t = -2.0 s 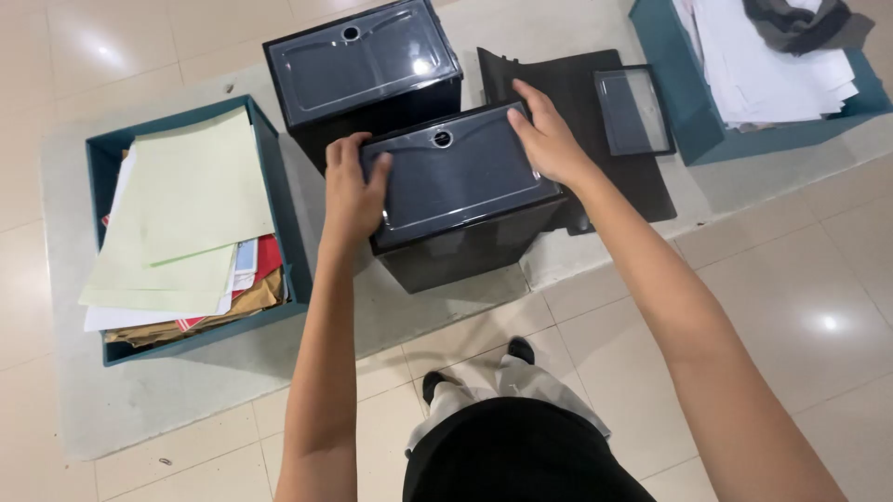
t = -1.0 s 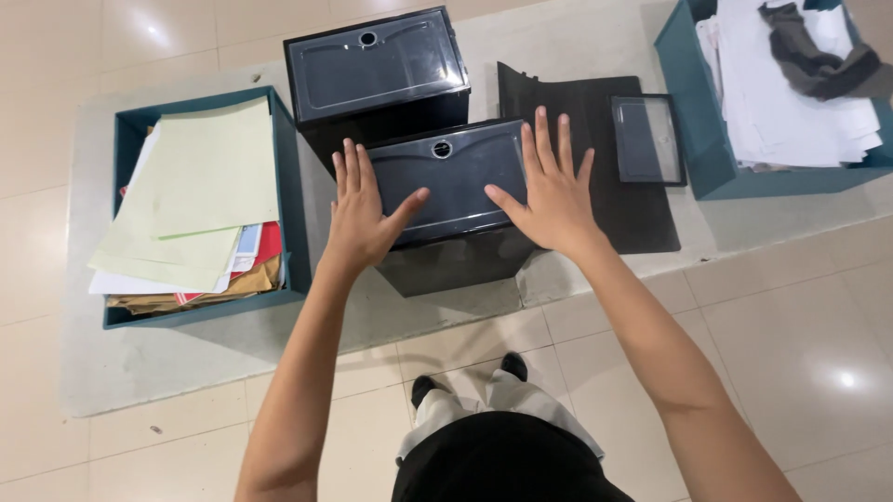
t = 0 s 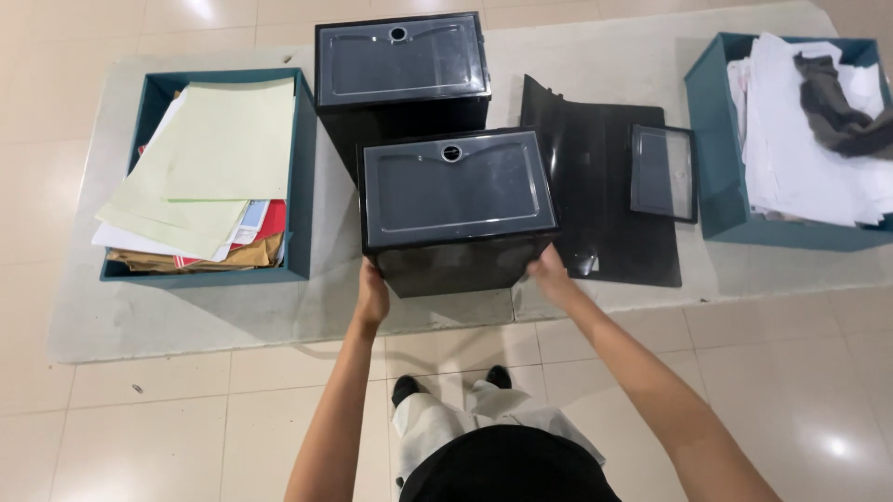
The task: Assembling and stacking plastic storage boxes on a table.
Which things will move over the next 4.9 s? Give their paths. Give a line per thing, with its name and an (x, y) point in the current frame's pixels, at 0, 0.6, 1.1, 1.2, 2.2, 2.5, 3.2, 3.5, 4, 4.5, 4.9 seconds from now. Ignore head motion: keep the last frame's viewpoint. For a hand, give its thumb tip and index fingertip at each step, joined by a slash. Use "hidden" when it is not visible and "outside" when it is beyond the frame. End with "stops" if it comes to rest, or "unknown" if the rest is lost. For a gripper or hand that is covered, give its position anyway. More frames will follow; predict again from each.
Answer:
black storage box with clear door: (455, 204) (386, 216) (425, 207) (428, 213) (454, 180) (467, 201) (460, 229) (525, 247) (751, 289) outside (838, 355)
black storage box with clear door: (402, 74) (402, 74) (402, 74) (402, 74) (402, 74) (428, 47) (459, 88) (539, 78) (801, 118) outside outside
left hand: (367, 273)/(384, 236) (371, 290)/(354, 272) (391, 297)/(377, 281) (381, 302)/(371, 280) (350, 163)/(359, 129) (359, 175)/(372, 140) (373, 196)/(403, 199) (400, 187)/(434, 179) (617, 202)/(635, 176) (799, 202)/(818, 192) (752, 255)/(761, 248)
right hand: (529, 257)/(526, 228) (451, 293)/(461, 254) (471, 281)/(485, 255) (487, 277)/(490, 258) (583, 158)/(574, 137) (582, 121)/(578, 99) (554, 179)/(547, 164) (615, 217)/(606, 201) (790, 337)/(776, 322) outside outside

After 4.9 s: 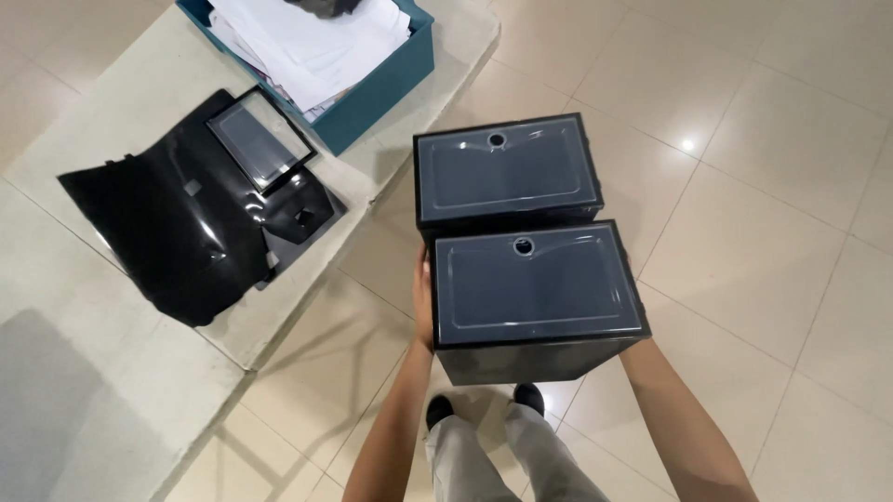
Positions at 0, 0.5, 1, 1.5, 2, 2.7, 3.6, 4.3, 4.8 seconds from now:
black storage box with clear door: (533, 296) (521, 267) (489, 249) (464, 258) (474, 278) (464, 284) (453, 338) stops
black storage box with clear door: (505, 174) (498, 164) (466, 167) (435, 178) (458, 290) stops
black foldable plastic box body: (188, 216) (188, 216) (188, 216) (188, 216) (188, 216) (188, 216) (188, 216) (188, 216) (277, 242)
left hand: (423, 266)/(427, 240) (442, 260)/(434, 244) (426, 253)/(420, 240) (404, 264)/(397, 251) (421, 261)/(401, 262) (433, 297)/(419, 289) (446, 305)/(424, 276) (252, 308)/(207, 304) (231, 293)/(228, 295)
right hand: (587, 247)/(578, 245) (560, 211)/(548, 207) (515, 189)/(502, 205) (491, 198)/(478, 207) (488, 206)/(484, 216) (492, 273)/(501, 254) (455, 288)/(451, 267) (337, 296)/(324, 279) (310, 271)/(291, 254)

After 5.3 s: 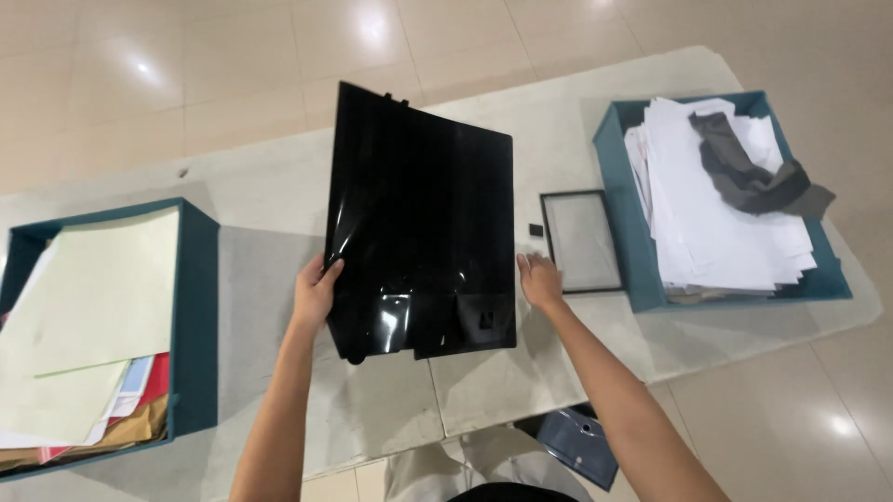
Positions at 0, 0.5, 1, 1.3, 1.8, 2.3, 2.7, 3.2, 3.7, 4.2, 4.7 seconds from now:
black foldable plastic box body: (423, 230) (446, 247) (472, 243) (468, 241) (460, 222) (439, 215) (432, 209) (437, 194) (371, 192) (407, 206) (387, 218)
left hand: (343, 259)/(347, 254) (368, 275)/(373, 264) (392, 277)/(400, 277) (433, 352)/(418, 312) (414, 280)/(418, 278) (389, 253)/(382, 252) (371, 239)/(362, 240) (351, 213)/(341, 209) (419, 250)/(407, 248) (401, 285)/(403, 276) (417, 273)/(414, 265)
right hand: (516, 258)/(527, 255) (519, 239)/(502, 243) (461, 330)/(476, 272) (489, 310)/(484, 273) (460, 300)/(466, 263) (456, 270)/(442, 246) (467, 221)/(472, 239) (487, 195)/(483, 201) (444, 257)/(440, 256) (420, 258)/(418, 240) (405, 285)/(394, 263)

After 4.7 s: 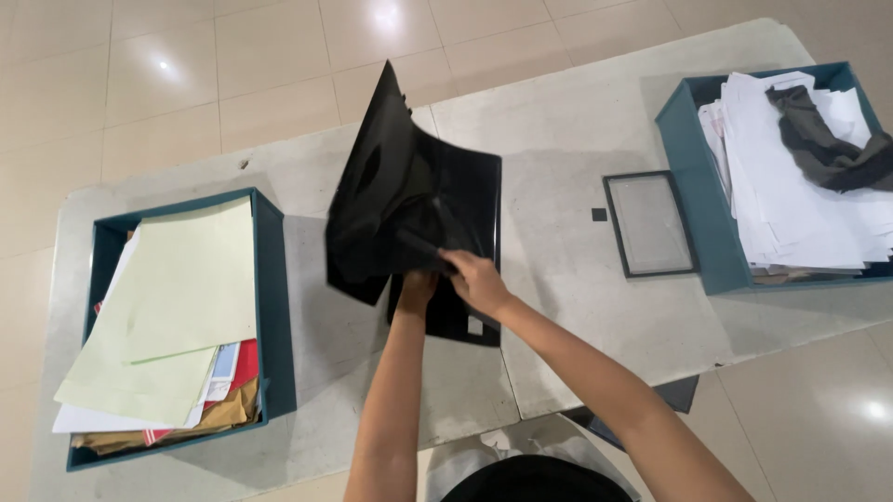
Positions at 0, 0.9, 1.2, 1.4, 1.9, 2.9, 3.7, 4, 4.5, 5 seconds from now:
black foldable plastic box body: (416, 209) (388, 226) (415, 254) (415, 252) (458, 243) (480, 233) (483, 218) (475, 217) (484, 252) (485, 244)
left hand: (456, 261)/(452, 254) (406, 280)/(411, 275) (419, 262)/(428, 258) (417, 270)/(429, 267) (403, 313)/(416, 314) (473, 208)/(450, 182) (473, 198)/(448, 181) (474, 210)/(450, 181) (483, 252)/(462, 215) (481, 245)/(461, 211)
right hand: (451, 272)/(441, 250) (477, 225)/(466, 228) (470, 238)/(460, 249) (465, 257)/(462, 262) (509, 262)/(512, 252) (517, 246)/(535, 241) (534, 230)/(548, 247) (543, 236)/(544, 233) (555, 253)/(574, 240) (525, 245)/(556, 210)

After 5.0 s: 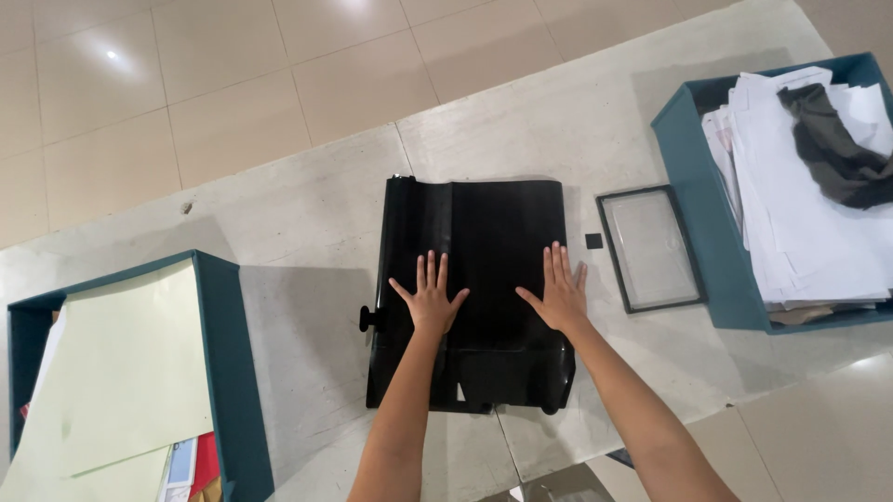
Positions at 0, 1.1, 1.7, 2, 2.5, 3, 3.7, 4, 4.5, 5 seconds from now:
black foldable plastic box body: (472, 290) (476, 292) (461, 311) (473, 327) (464, 334) (433, 341) (426, 402) (422, 350) (447, 290) (439, 336)
left hand: (467, 291)/(443, 254) (409, 286)/(396, 288) (395, 311)/(377, 313) (401, 322)/(377, 298) (419, 483)/(377, 393) (361, 385)/(351, 355) (274, 406)/(297, 386) (273, 404)/(281, 408) outside/(299, 479) (493, 424)/(408, 364)
right hand: (515, 291)/(548, 248) (526, 279)/(548, 245) (507, 335)/(533, 293) (521, 348)/(548, 301) (531, 357)/(540, 336) (491, 399)/(525, 319) (509, 334)/(520, 321) (500, 270)/(526, 267) (523, 216)/(518, 218) (464, 334)/(464, 342)

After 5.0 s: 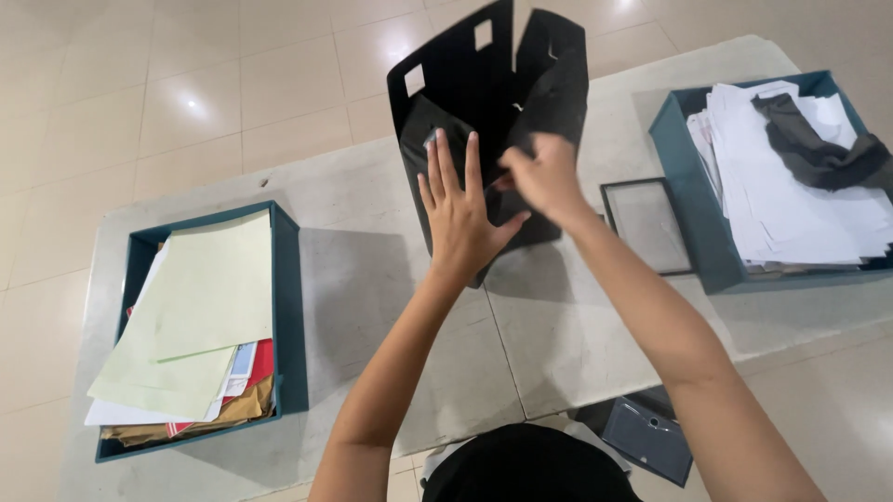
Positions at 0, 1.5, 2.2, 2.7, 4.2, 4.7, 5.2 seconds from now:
black foldable plastic box body: (491, 139) (498, 194) (492, 191) (473, 194) (443, 204) stops
left hand: (523, 208)/(474, 136) (465, 210)/(452, 191) (554, 267)/(511, 199) (519, 185)/(512, 191) (485, 188)/(463, 191) (485, 188)/(471, 178) (480, 181)/(463, 172)
right hand: (506, 151)/(506, 162) (555, 190)/(593, 168) (550, 192)/(550, 179) (586, 207)/(640, 186) (525, 202)/(505, 183) (514, 218)/(493, 196) (507, 219)/(511, 185)

